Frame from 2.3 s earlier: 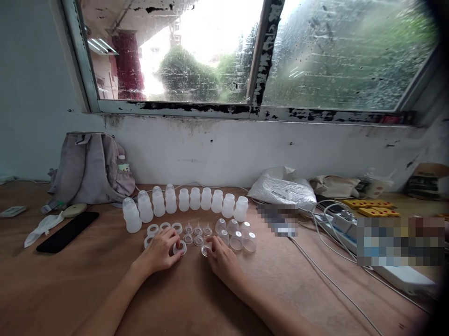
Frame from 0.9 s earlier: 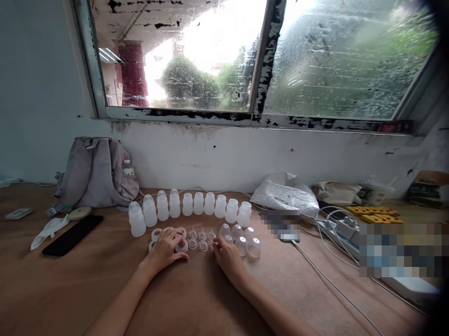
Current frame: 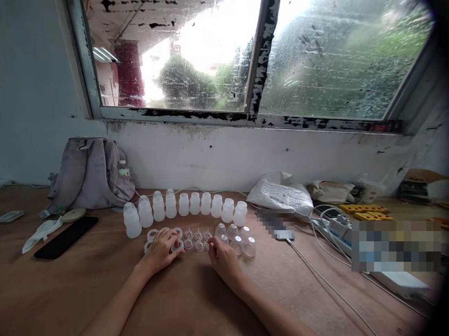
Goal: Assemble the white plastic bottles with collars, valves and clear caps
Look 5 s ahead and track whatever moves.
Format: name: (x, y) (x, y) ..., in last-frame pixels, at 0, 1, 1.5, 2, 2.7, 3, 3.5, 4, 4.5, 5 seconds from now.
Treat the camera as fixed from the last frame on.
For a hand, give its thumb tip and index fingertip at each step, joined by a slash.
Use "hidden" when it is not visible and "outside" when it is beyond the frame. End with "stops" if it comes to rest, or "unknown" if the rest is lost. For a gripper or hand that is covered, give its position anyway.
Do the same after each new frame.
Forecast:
white plastic bottle: (170, 206) (170, 206) (170, 206) (172, 207) (206, 256) (203, 254) (209, 265) (203, 283) (196, 257) (198, 254)
clear plastic cap: (170, 193) (170, 193) (170, 193) (179, 209) (200, 247) (201, 235) (222, 248) (241, 230) (222, 263) (229, 264)
white plastic collar ring: hidden hidden hidden hidden hidden hidden hidden (215, 255) (192, 233) (197, 235)
clear silicone nipple valve: hidden hidden hidden hidden hidden hidden hidden (219, 247) (191, 225) (198, 226)
left hand: (183, 250)/(177, 248) (183, 250)/(179, 249) (182, 247)/(179, 246) (174, 195)/(173, 188) (202, 254)/(210, 245) (209, 255)/(198, 228) (215, 278)/(216, 258) (215, 284)/(221, 266) (204, 249)/(204, 247) (209, 253)/(203, 241)
right hand: (213, 246)/(208, 245) (207, 251)/(205, 255) (214, 252)/(212, 256) (213, 252)/(208, 254) (219, 243)/(213, 239) (216, 246)/(209, 242) (212, 247)/(222, 253) (239, 224)/(235, 229) (219, 270)/(220, 253) (218, 249)/(223, 239)

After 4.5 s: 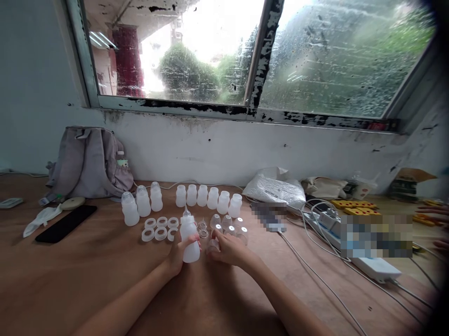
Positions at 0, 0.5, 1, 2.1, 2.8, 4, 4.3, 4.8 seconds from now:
white plastic bottle: (190, 243) (192, 241) (200, 262) (193, 260) (196, 239) (170, 199) stops
white plastic collar ring: (187, 220) (192, 222) (209, 243) (209, 237) (222, 243) (219, 235) (213, 240) (211, 242)
clear silicone nipple valve: (187, 213) (193, 214) hidden (213, 231) (221, 236) (219, 228) (214, 234) (212, 235)
left hand: (198, 235)/(198, 233) (202, 239)/(198, 229) (206, 273)/(212, 258) (201, 247)/(211, 253) (205, 245)/(194, 223) (171, 192)/(171, 192) (173, 192)/(173, 191) (172, 191)/(173, 189)
right hand: (212, 255)/(214, 240) (211, 236)/(216, 227) (203, 237)/(212, 244) (215, 225)/(214, 226) (218, 225)/(216, 228) (220, 220)/(217, 223) (215, 224)/(213, 228) (213, 228)/(209, 231)

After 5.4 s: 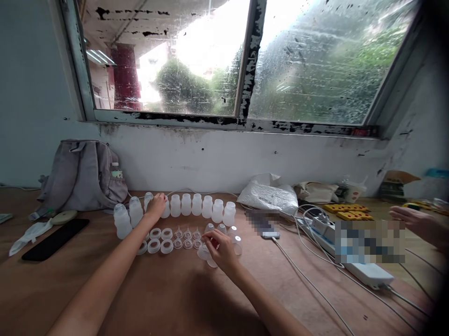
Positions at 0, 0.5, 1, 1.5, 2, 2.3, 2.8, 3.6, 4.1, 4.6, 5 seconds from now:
white plastic collar ring: (203, 253) (204, 252) (204, 252) (203, 250) (191, 251) (178, 262) (173, 276) (128, 268) (130, 265) (133, 264) (132, 260)
clear silicone nipple valve: (204, 246) (205, 246) (204, 246) (204, 245) (194, 247) (183, 261) (180, 273) (177, 255) (176, 252) stops
left hand: (166, 199)/(166, 200) (167, 199)/(166, 200) (165, 199)/(166, 201) (165, 199)/(166, 200) (183, 250)/(186, 238) (181, 271)/(183, 255) (175, 281)/(178, 268) (133, 272)/(136, 257) (136, 266)/(135, 251) (145, 258)/(144, 242) (171, 249)/(171, 231)
right hand: (206, 238)/(202, 241) (207, 237)/(203, 240) (206, 238)/(203, 241) (207, 238)/(203, 240) (202, 244)/(197, 245) (186, 262)/(186, 258) (187, 273)/(182, 270) (178, 257)/(175, 248) (178, 255)/(176, 245) (178, 253)/(176, 244) (180, 251)/(177, 244)

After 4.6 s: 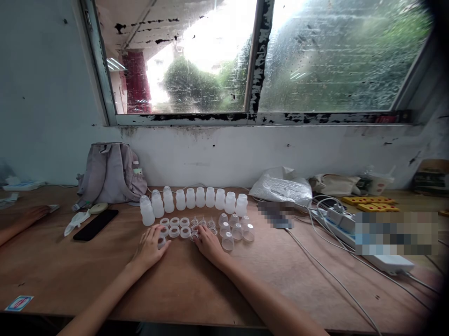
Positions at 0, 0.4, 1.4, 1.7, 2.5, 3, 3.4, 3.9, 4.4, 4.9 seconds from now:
white plastic bottle: (168, 202) (168, 202) (168, 202) (168, 202) (170, 199) (202, 238) (210, 244) (213, 247) (209, 248) (201, 241)
clear plastic cap: (167, 190) (167, 190) (167, 190) (167, 190) (169, 187) (200, 220) (208, 227) (220, 224) (224, 218) (244, 231)
white plastic collar ring: hidden hidden hidden hidden hidden hidden hidden hidden (217, 229) (203, 221)
clear silicone nipple valve: hidden hidden hidden hidden hidden hidden hidden hidden (221, 222) (203, 212)
left hand: (169, 240)/(167, 228) (190, 234)/(188, 220) (183, 219)/(183, 211) (175, 201)/(175, 196) (174, 186)/(171, 183) (198, 221)/(192, 211) (212, 237)/(210, 226) (221, 254)/(222, 249) (212, 247)/(223, 249) (207, 240)/(212, 239)
right hand: (196, 238)/(194, 231) (197, 236)/(194, 231) (203, 237)/(202, 237) (204, 237)/(202, 236) (209, 238)/(207, 238) (210, 224)/(204, 221) (215, 220)/(208, 220) (220, 213)/(227, 227) (224, 211)/(228, 223) (239, 215)/(243, 224)

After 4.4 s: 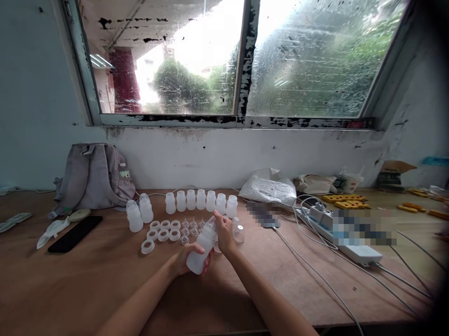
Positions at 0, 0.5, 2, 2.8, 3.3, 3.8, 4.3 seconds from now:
white plastic bottle: (200, 253) (191, 245) (188, 248) (198, 242) (193, 250) (182, 224) (162, 207)
clear plastic cap: (215, 221) (234, 233) hidden (230, 244) stops
white plastic collar ring: (208, 232) (193, 225) (196, 226) (210, 218) (215, 220) (204, 241) (190, 266)
clear silicone nipple valve: (212, 225) (194, 216) (199, 220) (213, 218) (217, 219) (205, 237) (191, 258)
left hand: (203, 252)/(214, 253) (197, 244)/(203, 243) (190, 249)/(202, 250) (203, 243)/(202, 226) (189, 253)/(191, 237) (177, 228)/(176, 218) (163, 205)/(161, 200)
right hand: (215, 213)/(219, 226) (230, 217)/(234, 226) (202, 228)/(201, 220) (218, 211)/(215, 213) (220, 210)/(217, 213) unknown

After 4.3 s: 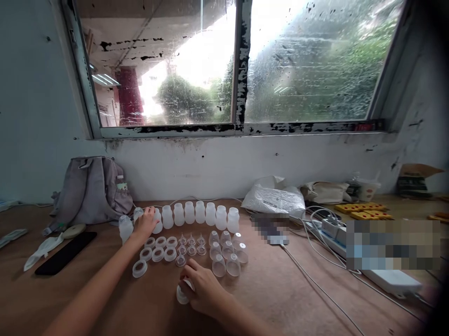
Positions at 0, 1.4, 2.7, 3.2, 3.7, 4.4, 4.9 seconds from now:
white plastic bottle: (156, 221) (139, 225) (139, 225) (139, 225) hidden hidden hidden
white plastic bottle: (138, 218) (138, 218) (138, 218) (138, 218) (140, 230) (158, 218) (187, 279)
clear plastic cap: (138, 212) (138, 212) (138, 212) (138, 212) (142, 210) (151, 208) (182, 247)
white plastic collar ring: (184, 293) (179, 283) (154, 268) stops
clear silicone nipple valve: (185, 284) (184, 277) (192, 261) (190, 260) (189, 260) stops
left hand: (158, 218)/(156, 213) (175, 300)/(185, 291) (158, 268)/(157, 270) (155, 268)/(155, 268) (147, 216)/(145, 207) (159, 213)/(158, 203) (183, 252)/(179, 236)
right hand: (185, 282)/(182, 281) (190, 282)/(183, 277) (196, 263)/(193, 257) (194, 261)/(192, 257) (196, 262)/(192, 256) (192, 259)/(189, 247) (196, 257)/(191, 263)

